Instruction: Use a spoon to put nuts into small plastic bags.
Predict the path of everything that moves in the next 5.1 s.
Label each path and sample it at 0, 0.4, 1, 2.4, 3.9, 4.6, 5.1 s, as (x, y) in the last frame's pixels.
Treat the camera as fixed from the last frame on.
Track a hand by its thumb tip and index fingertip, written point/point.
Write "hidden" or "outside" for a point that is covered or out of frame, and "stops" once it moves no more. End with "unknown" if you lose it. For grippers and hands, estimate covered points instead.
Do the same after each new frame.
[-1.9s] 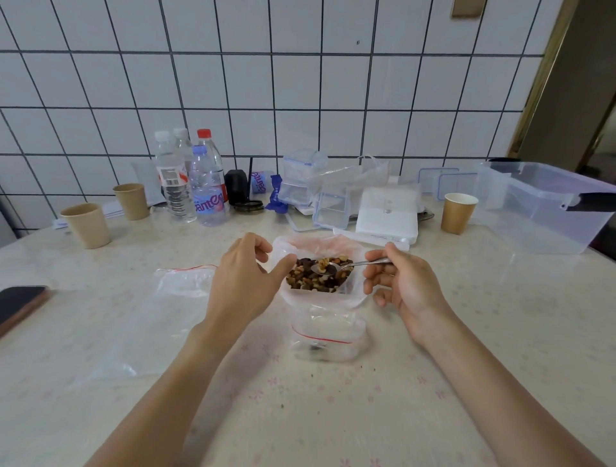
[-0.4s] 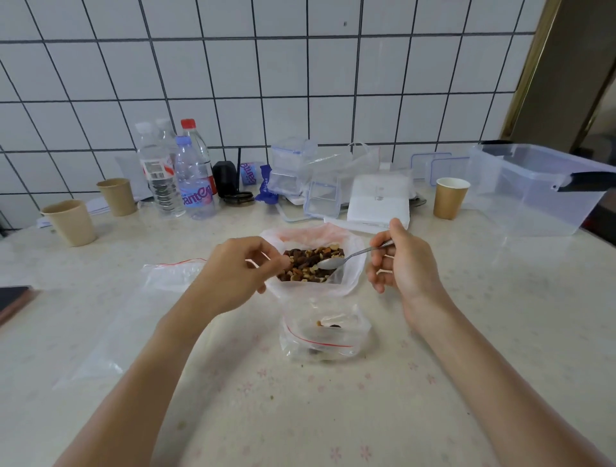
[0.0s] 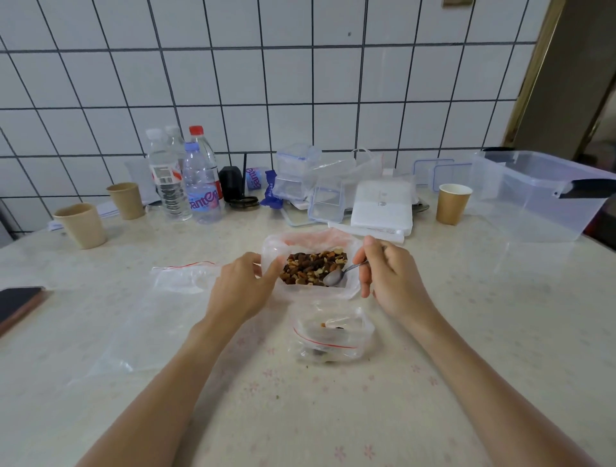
metal spoon: (348, 269) (342, 273) (340, 265) (352, 289) (339, 273) (346, 269) (352, 258)
left hand: (281, 253)/(266, 264) (285, 256)/(281, 276) (286, 253)/(287, 268) (315, 292)/(316, 294) (286, 259)/(287, 272) (283, 251)/(287, 260) (286, 250)/(260, 247)
right hand: (369, 238)/(357, 267) (353, 257)/(339, 271) (366, 252)/(346, 264) (360, 232)/(364, 285) (351, 253)/(337, 271) (369, 254)/(352, 267) (381, 242)/(363, 255)

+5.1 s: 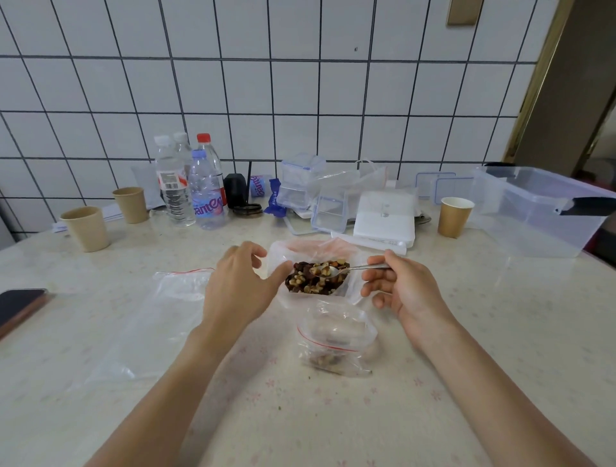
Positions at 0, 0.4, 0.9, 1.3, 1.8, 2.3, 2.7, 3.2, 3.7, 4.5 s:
metal spoon: (356, 269) (374, 274) (379, 295) (370, 278) (364, 275) (343, 274) (341, 279) (345, 279) (351, 268) (347, 294)
left hand: (291, 260)/(265, 255) (321, 290)/(300, 309) (312, 303)/(310, 310) (311, 301)/(299, 309) (281, 252)/(258, 260) (282, 264)/(283, 280) (284, 263)/(284, 284) (283, 259)/(289, 269) (292, 259)/(269, 258) (313, 299)/(306, 306)
right hand: (385, 254)/(367, 266) (400, 242)/(391, 262) (381, 241)/(389, 283) (405, 221)/(397, 260) (393, 240)/(377, 269) (358, 260)/(344, 269) (358, 272)/(341, 276) (369, 273)/(351, 275) (383, 262)/(364, 264) (365, 254)/(353, 283)

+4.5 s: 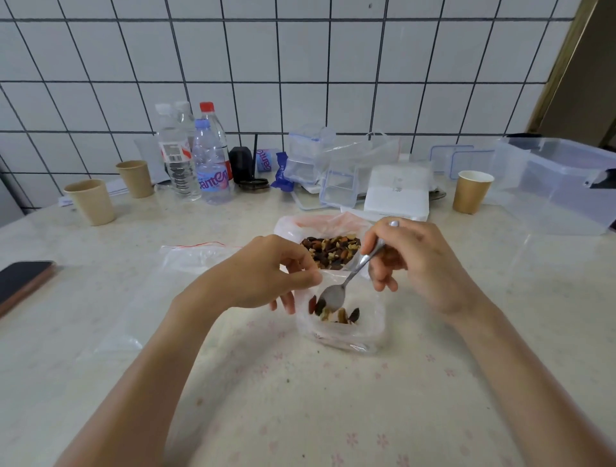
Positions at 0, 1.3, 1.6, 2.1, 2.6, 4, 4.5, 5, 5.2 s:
metal spoon: (358, 268) (369, 243) (361, 247) (350, 252) (352, 250) (384, 265) (377, 236) (357, 251) (349, 251)
left hand: (322, 274)/(315, 281) (287, 222)/(266, 225) (291, 232)/(282, 231) (285, 231)/(300, 223) (290, 233)/(305, 217) (328, 271)/(330, 273) (314, 242)/(310, 248) (305, 230)/(278, 213) (292, 230)/(298, 240)
right hand: (378, 226)/(365, 256) (404, 229)/(385, 236) (383, 232)/(367, 243) (372, 244)/(353, 249) (379, 243)/(360, 245) (395, 216)/(390, 252) (415, 215)/(397, 228) (373, 232)/(363, 247) (363, 237)/(353, 247)

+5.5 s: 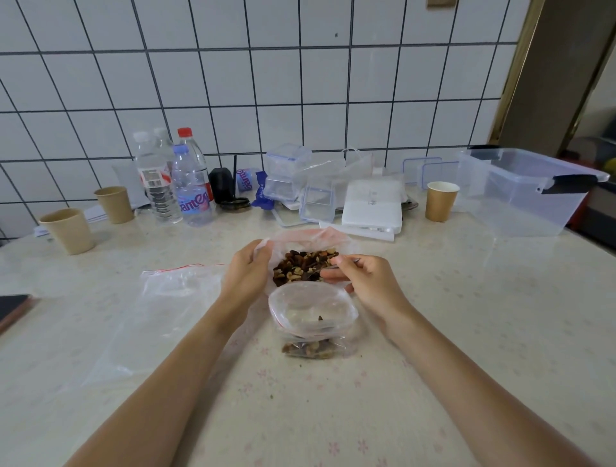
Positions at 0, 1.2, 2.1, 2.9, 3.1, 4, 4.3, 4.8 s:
metal spoon: (321, 270) (337, 249) (358, 267) (344, 264) (334, 268) (332, 269) (329, 262) (344, 247)
left hand: (265, 241)/(273, 238) (273, 237)/(263, 223) (303, 284)/(300, 290) (270, 258)/(241, 267) (275, 267)/(271, 273) (275, 253)/(274, 248) (270, 248)/(269, 246) (279, 247)/(264, 248)
right hand: (341, 259)/(330, 264) (374, 233)/(354, 243) (368, 221)/(361, 257) (358, 240)/(350, 260) (344, 251)/(335, 266) (349, 257)/(334, 264) (358, 252)/(340, 258) (381, 226)/(359, 241)

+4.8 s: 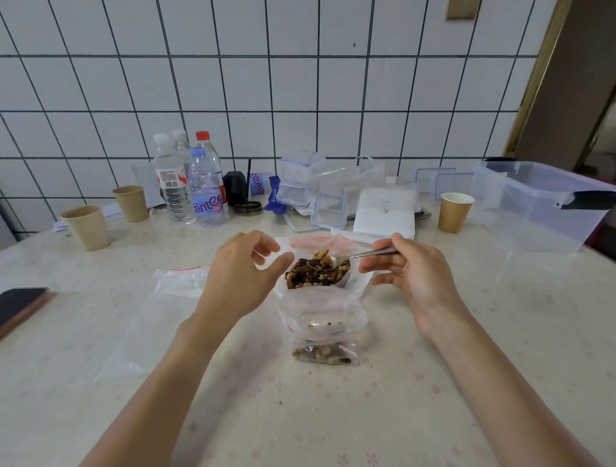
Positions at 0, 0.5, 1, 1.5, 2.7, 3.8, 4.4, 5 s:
metal spoon: (358, 255) (362, 283) (371, 275) (360, 265) (348, 273) (351, 283) (356, 267) (356, 261)
left hand: (293, 252)/(277, 252) (315, 292)/(311, 296) (310, 295)/(303, 302) (278, 246)/(255, 277) (286, 261)/(290, 272) (310, 289)/(310, 293) (304, 289)/(303, 294) (286, 237)/(264, 222)
right hand: (396, 236)/(373, 250) (379, 230)/(371, 266) (396, 223)/(383, 261) (395, 236)/(376, 256) (372, 258)/(356, 268) (375, 234)/(361, 266) (392, 223)/(370, 251) (386, 236)/(368, 257)

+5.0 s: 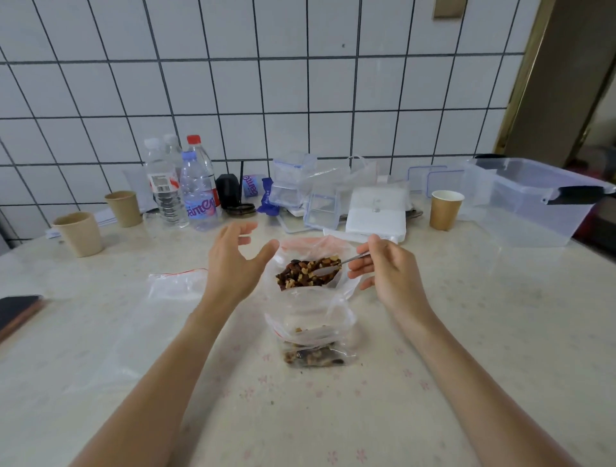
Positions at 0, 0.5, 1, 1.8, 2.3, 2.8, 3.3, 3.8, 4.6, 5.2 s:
metal spoon: (346, 261) (333, 268) (330, 271) (330, 268) (329, 268) (348, 253) (359, 276) (354, 276) (336, 271) (331, 272)
left hand: (277, 239)/(256, 225) (290, 239)/(292, 248) (295, 232)/(299, 231) (298, 233)/(306, 240) (295, 231)/(304, 242) (288, 231)/(290, 222) (305, 287)/(301, 296) (292, 288)/(293, 298) (276, 251)/(278, 257) (280, 240)/(289, 243)
right hand: (375, 236)/(358, 257) (348, 250)/(342, 264) (350, 254)/(340, 267) (353, 257)/(337, 266) (351, 259)/(333, 268) (383, 236)/(360, 249) (385, 222)/(372, 253) (379, 225)/(365, 259) (347, 253)/(340, 264) (348, 258)/(335, 266)

